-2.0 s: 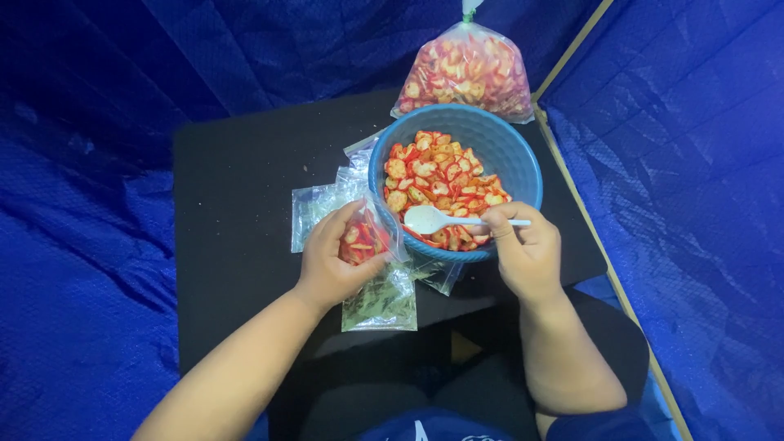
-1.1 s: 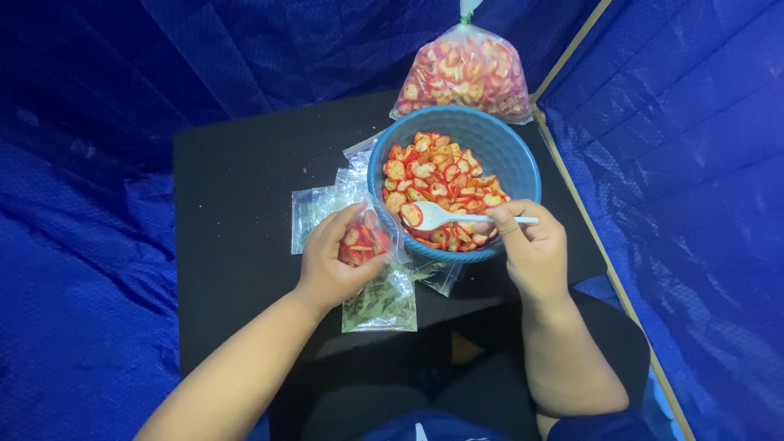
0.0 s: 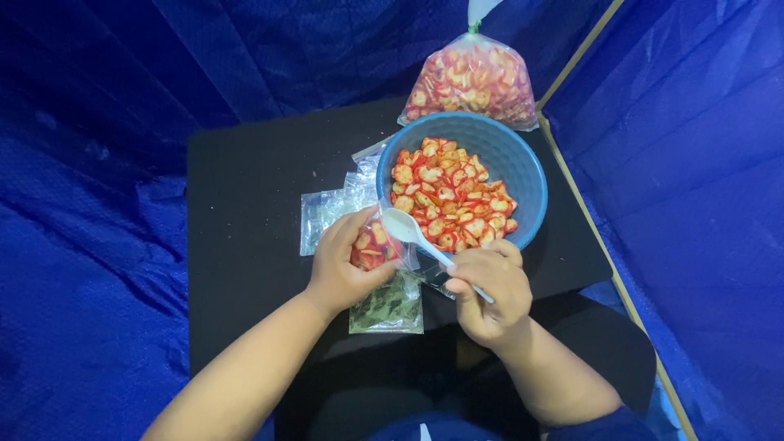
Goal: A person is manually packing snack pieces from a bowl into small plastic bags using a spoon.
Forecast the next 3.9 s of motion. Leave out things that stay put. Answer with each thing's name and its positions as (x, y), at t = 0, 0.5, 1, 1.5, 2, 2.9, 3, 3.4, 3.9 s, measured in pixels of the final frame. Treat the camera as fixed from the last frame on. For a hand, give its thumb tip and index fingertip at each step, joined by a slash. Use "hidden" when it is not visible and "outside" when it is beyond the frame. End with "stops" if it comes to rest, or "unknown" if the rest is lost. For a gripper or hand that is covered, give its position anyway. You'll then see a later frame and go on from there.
white plastic spoon: (429, 247) (428, 251) (423, 247) (468, 206) (468, 213) (428, 219) (429, 221) (467, 184) (478, 192)
right hand: (443, 276)/(452, 268) (446, 274)/(451, 268) (436, 279)/(439, 272) (483, 229)/(487, 226) (487, 225)/(487, 226) (453, 241)/(446, 231) (454, 243)/(447, 235) (483, 218)/(477, 203) (502, 217)/(496, 208)

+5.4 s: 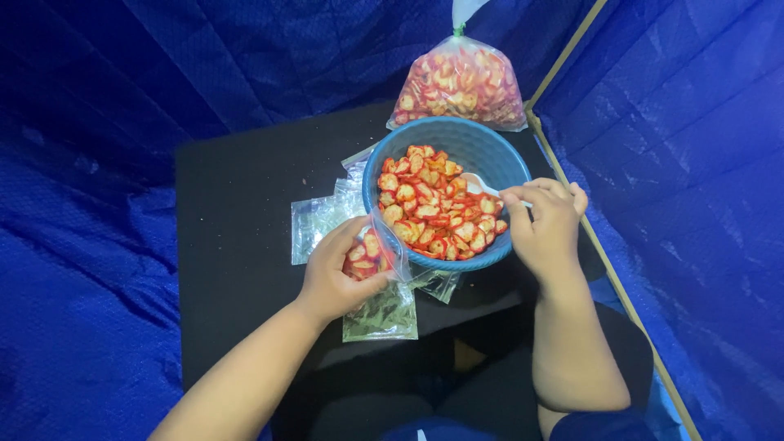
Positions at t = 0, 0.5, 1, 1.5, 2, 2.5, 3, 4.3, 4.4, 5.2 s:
white plastic spoon: (492, 192) (484, 202) (489, 191) (481, 204) (491, 195) (486, 206) (453, 238) (446, 225) stops
small clear zip bag of snacks: (370, 255) (370, 253) (370, 254) (372, 257) (371, 254) (367, 254) (367, 253) (363, 248) (360, 247) (378, 309)
left hand: (390, 278)/(369, 217) (390, 278)/(366, 215) (389, 280)/(369, 218) (391, 281)/(373, 219) (391, 279)/(370, 218) (388, 277)/(367, 217) (390, 275)/(367, 214) (386, 269)/(357, 211) (385, 266)/(352, 207) (378, 308)/(373, 279)
right hand: (508, 195)/(505, 197) (500, 202)/(495, 203) (512, 209)/(510, 207) (495, 202)/(493, 201) (529, 198)/(521, 199) (525, 203)/(517, 203) (489, 240)/(481, 241) (443, 314)/(446, 272) (428, 344)/(432, 296) (404, 313)/(390, 281)

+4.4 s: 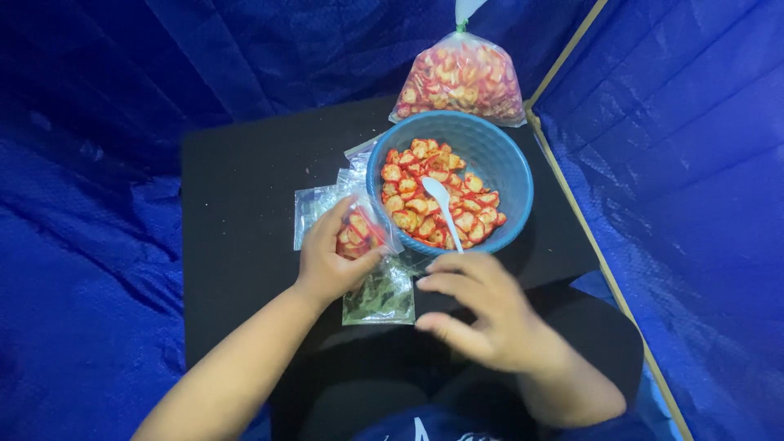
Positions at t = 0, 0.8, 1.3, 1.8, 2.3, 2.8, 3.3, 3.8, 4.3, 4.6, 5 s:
small clear zip bag of snacks: (361, 234) (378, 295) (388, 289) (389, 287) (401, 295) (400, 293) (393, 288) (390, 286) (390, 289) (399, 292) (394, 295)
left hand: (385, 253)/(355, 195) (377, 293)/(373, 266) (377, 302)/(379, 272) (373, 289)/(384, 282) (397, 307)/(394, 278) (385, 301)/(391, 279) (372, 296)/(385, 274) (351, 287)/(366, 269) (363, 299)/(368, 267) (387, 311)/(389, 281) (380, 302)/(383, 273)
right hand: (426, 326)/(431, 280) (402, 299)/(390, 269) (408, 302)/(398, 265) (408, 304)/(397, 268) (409, 296)/(403, 267) (425, 282)/(408, 264) (416, 287)/(404, 259) (417, 282)/(405, 257) (412, 302)/(404, 257) (407, 299)/(404, 265) (411, 299)/(400, 267)

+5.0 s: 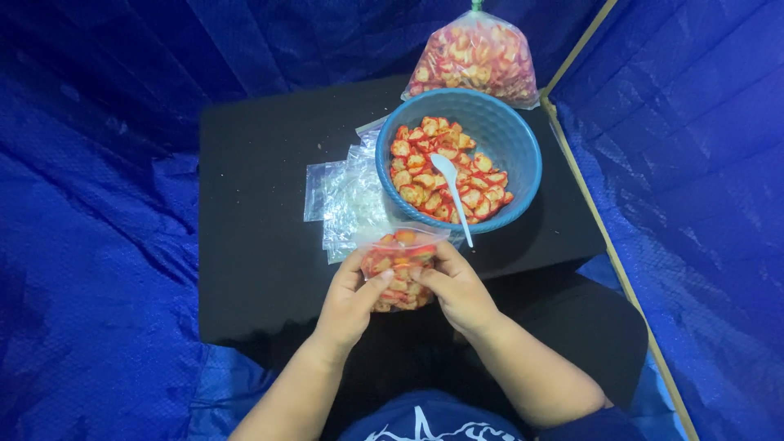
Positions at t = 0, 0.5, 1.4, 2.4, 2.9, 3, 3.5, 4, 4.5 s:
small clear zip bag of snacks: (399, 267) (404, 279) (411, 286) (412, 287) (418, 289) (420, 287) (411, 288) (412, 293) (405, 289)
left hand: (385, 273)/(389, 247) (395, 279)/(404, 256) (401, 283)/(409, 257) (395, 280)/(406, 259) (407, 289)/(409, 247) (405, 289)/(404, 245) (391, 274)/(404, 269) (402, 281)/(409, 271) (382, 263)/(398, 262)
right hand: (416, 271)/(407, 240) (428, 262)/(412, 249) (437, 264)/(430, 254) (432, 271)/(427, 259) (437, 265)/(433, 259) (441, 262)/(436, 256) (428, 275)/(423, 271) (427, 276)/(420, 276) (421, 277)/(417, 257)

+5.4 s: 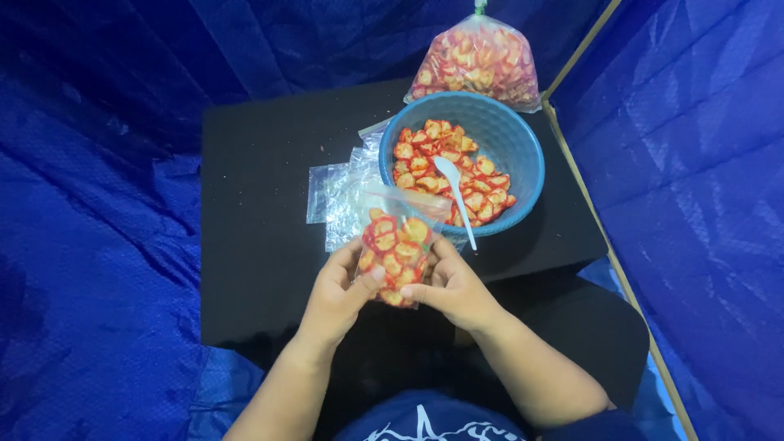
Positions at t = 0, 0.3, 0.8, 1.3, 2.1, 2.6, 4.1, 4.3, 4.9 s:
small clear zip bag of snacks: (396, 251) (396, 254) (393, 257) (389, 257) (392, 261) (380, 257) (386, 269) (386, 273) (378, 271)
left hand: (378, 271)/(379, 243) (379, 285)/(385, 258) (374, 280)/(384, 261) (377, 281)/(388, 265) (375, 284)/(380, 262) (380, 286)/(386, 267) (381, 290)/(383, 263) (370, 274)/(379, 257) (369, 256)/(381, 240)
right hand: (406, 291)/(407, 230) (409, 281)/(404, 232) (402, 288)/(406, 231) (412, 270)/(412, 222) (414, 270)/(415, 223) (414, 286)/(414, 218) (404, 278)/(392, 246) (407, 271)/(400, 238) (400, 283)/(404, 233)

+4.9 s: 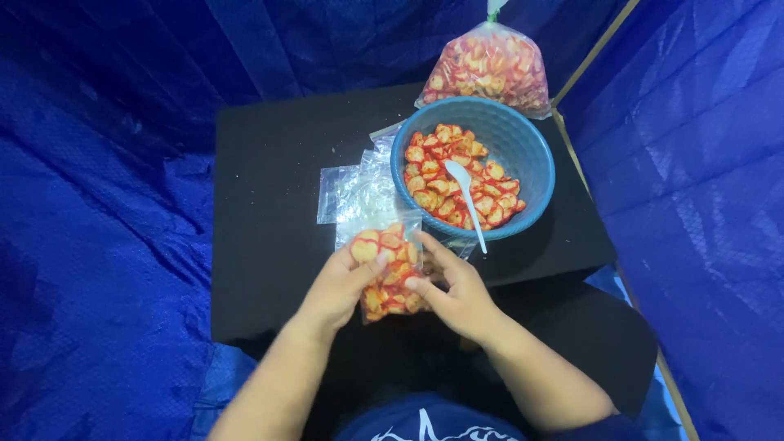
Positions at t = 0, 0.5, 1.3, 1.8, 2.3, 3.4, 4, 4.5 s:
white plastic spoon: (468, 198) (474, 198) (501, 161) (505, 166) (500, 172) (473, 197) (447, 209) (462, 214)
small clear zip bag of snacks: (390, 269) (373, 212) (386, 239) (392, 243) stops
left hand: (381, 255)/(393, 239) (377, 190)/(391, 179) (390, 218)/(401, 214) (368, 183)/(409, 209) (376, 192)/(410, 219) stops
right hand: (411, 282)/(416, 233) (505, 222)/(481, 206) (516, 171)/(519, 160) (525, 172)/(531, 163) (525, 177)/(529, 169) (501, 210)/(505, 199) (472, 225)/(469, 218) (498, 228)/(493, 226)

